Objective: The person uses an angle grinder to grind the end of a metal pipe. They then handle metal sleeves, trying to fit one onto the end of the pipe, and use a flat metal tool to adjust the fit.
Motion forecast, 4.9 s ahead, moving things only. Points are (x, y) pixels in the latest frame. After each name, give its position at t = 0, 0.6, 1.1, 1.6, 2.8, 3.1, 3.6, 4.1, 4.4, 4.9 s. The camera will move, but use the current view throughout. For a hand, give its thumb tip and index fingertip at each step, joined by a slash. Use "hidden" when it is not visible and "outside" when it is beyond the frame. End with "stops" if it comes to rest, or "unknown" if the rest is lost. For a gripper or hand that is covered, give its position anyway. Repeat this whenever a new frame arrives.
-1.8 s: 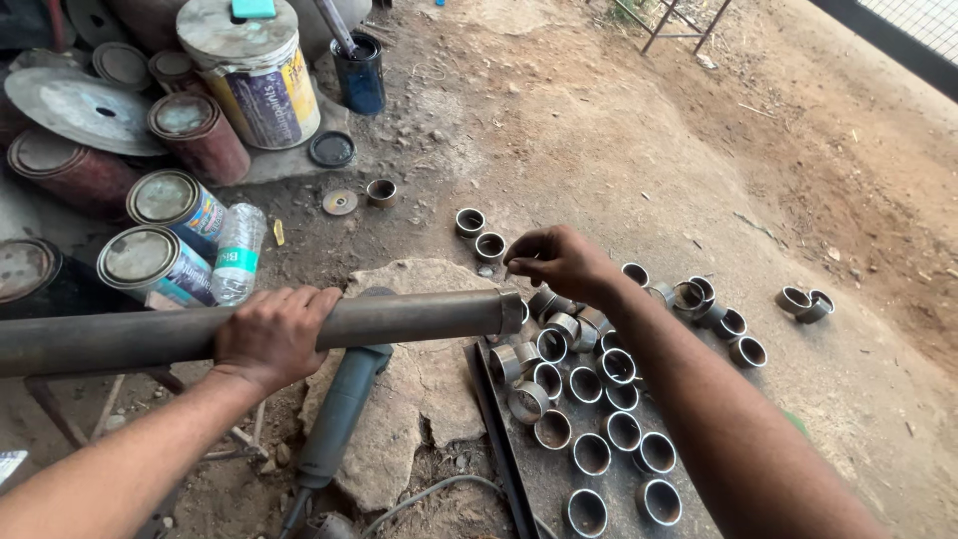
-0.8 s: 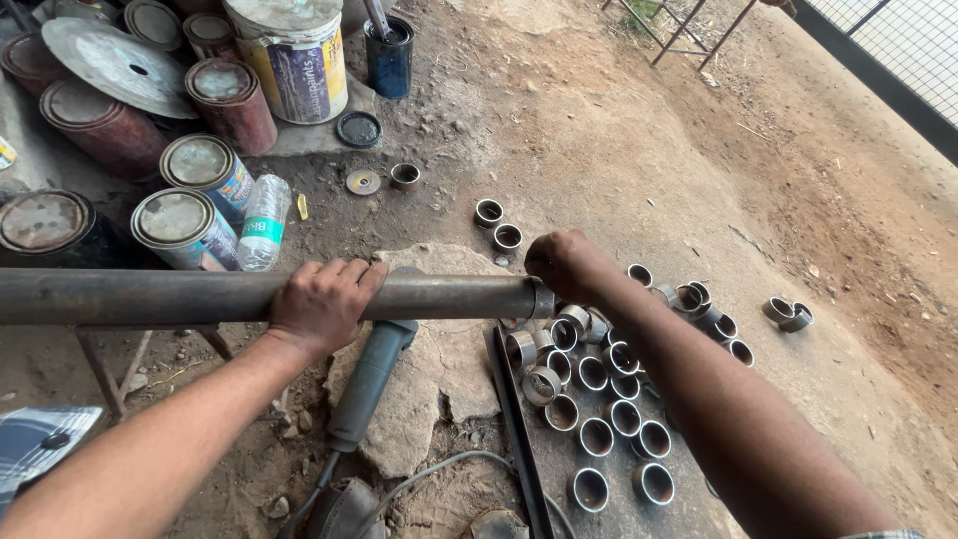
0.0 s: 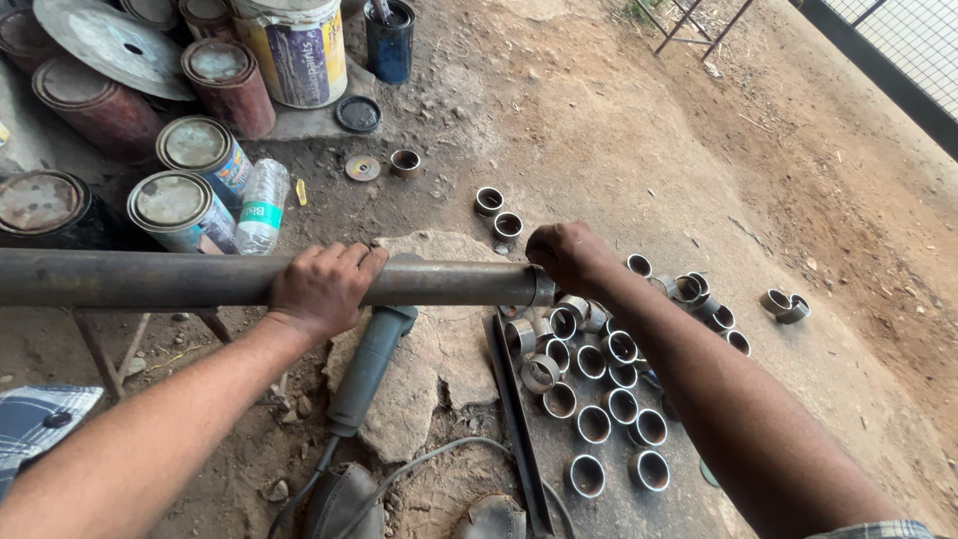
left hand: (357, 280)/(376, 253) (359, 277)/(376, 254) (358, 303)/(378, 265) (349, 279)/(375, 261) (345, 279)/(380, 243) (351, 275)/(370, 253) (347, 284)/(373, 248) (336, 291)/(356, 272) (346, 299)/(372, 250) (338, 297)/(364, 270)

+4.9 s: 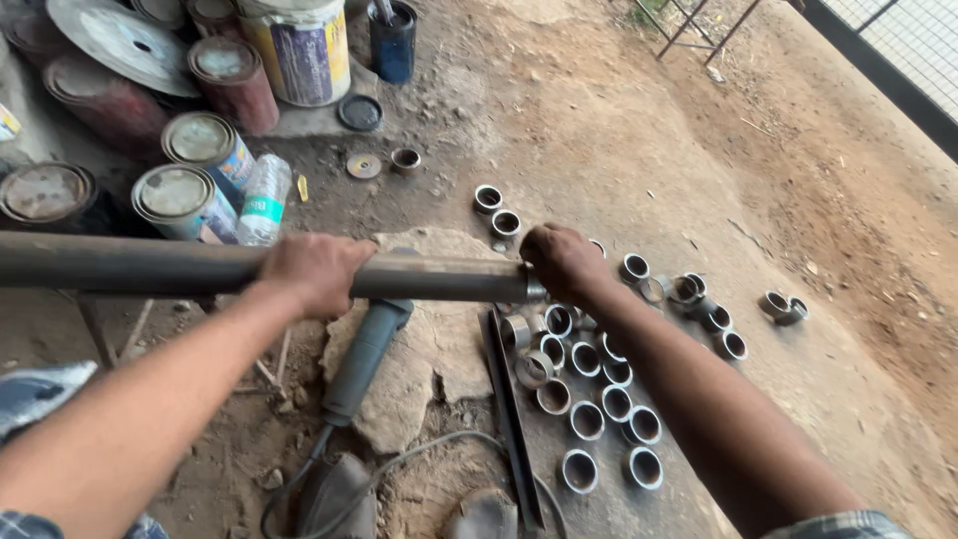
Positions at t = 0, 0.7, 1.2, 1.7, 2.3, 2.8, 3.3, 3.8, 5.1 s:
long metal pipe: (269, 271) (277, 262) (271, 254) (275, 264) (247, 262) (240, 271) (261, 260) (285, 262) (277, 276)
left hand: (337, 283)/(363, 257) (344, 259)/(369, 240) (338, 297)/(372, 255) (338, 301)/(368, 256) (350, 295)/(371, 239) (353, 305)/(367, 254) (350, 303)/(364, 250) (347, 303)/(359, 247) (365, 302)/(381, 240)
right hand: (524, 249)/(528, 251) (526, 247)/(530, 249) (526, 246)/(528, 255) (526, 248)/(526, 253) (473, 400)/(471, 403) (462, 385)/(485, 380) (514, 305)/(522, 247) (530, 298)/(528, 270) (699, 366)/(664, 300)

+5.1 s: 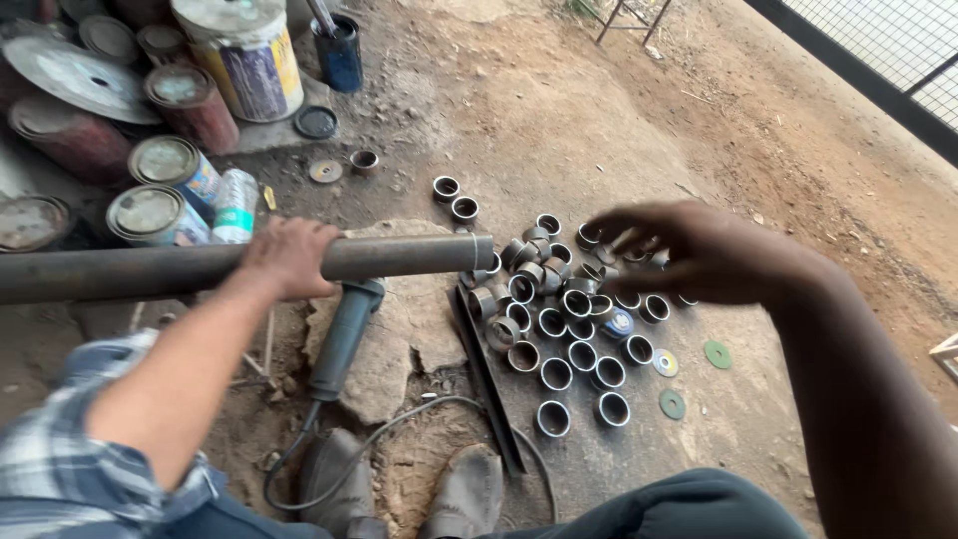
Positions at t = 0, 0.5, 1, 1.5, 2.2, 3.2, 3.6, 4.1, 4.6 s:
long metal pipe: (247, 266) (238, 267) (238, 267) (238, 267) (238, 267) (238, 267) (238, 267) (238, 267) (191, 274)
angle grinder: (341, 331) (348, 311) (353, 314) (398, 317) (570, 299) (581, 264) (581, 276) (572, 283) (557, 315)
left hand: (335, 289)/(344, 232) (370, 351)/(367, 296) (359, 348)/(333, 318) (379, 363)/(373, 329) (550, 369)/(534, 309) (571, 388)/(564, 332) (570, 389)/(561, 333) (558, 401)/(540, 334) (307, 288)/(325, 229)
right hand: (608, 281)/(581, 237) (509, 434)/(487, 361) (577, 332)/(570, 283) (606, 314)/(602, 285) (749, 247)/(761, 254) (634, 240)/(569, 250) (642, 244)/(567, 254) (554, 280)/(556, 279) (533, 312)/(546, 306)

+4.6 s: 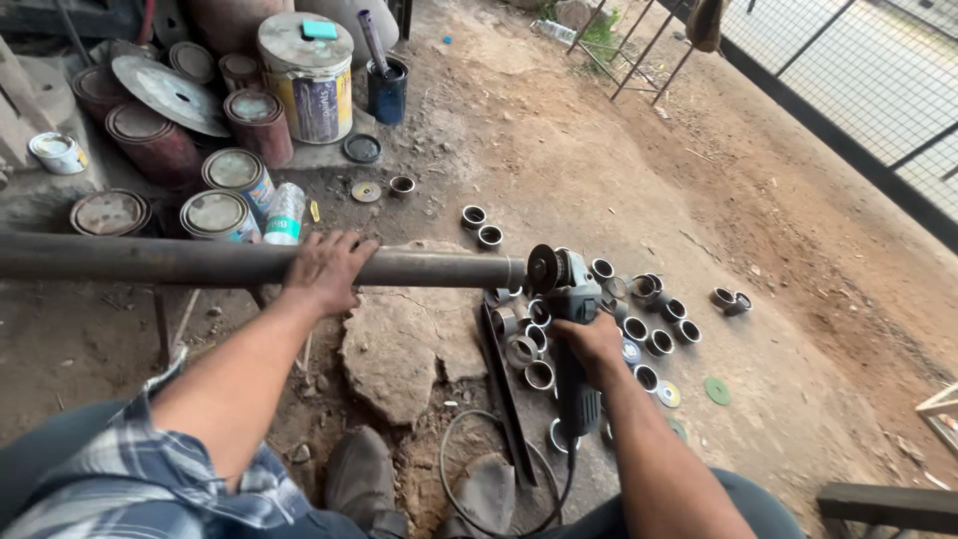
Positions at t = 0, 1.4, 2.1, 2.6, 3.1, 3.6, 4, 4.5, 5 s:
long metal pipe: (265, 265) (271, 254) (267, 254) (257, 253) (248, 254) (253, 256) (253, 255) (257, 254) (264, 251)
angle grinder: (573, 332) (550, 323) (551, 323) (552, 328) (551, 327) (554, 326) (554, 327) (551, 325) (554, 315)
left hand: (350, 290)/(373, 239) (338, 269)/(351, 256) (335, 269)/(350, 256) (336, 268)/(353, 255) (342, 269)/(361, 246) (345, 256)/(355, 252) (345, 259)/(355, 253) (344, 265)/(355, 251) (345, 267)/(358, 254)
right hand: (551, 329)/(561, 326) (526, 316)/(547, 314) (528, 319)/(549, 316) (529, 321)/(547, 326) (528, 323)/(551, 320) (529, 323)/(551, 317) (531, 322)/(556, 316) (531, 316)/(549, 316) (533, 310)/(546, 309)

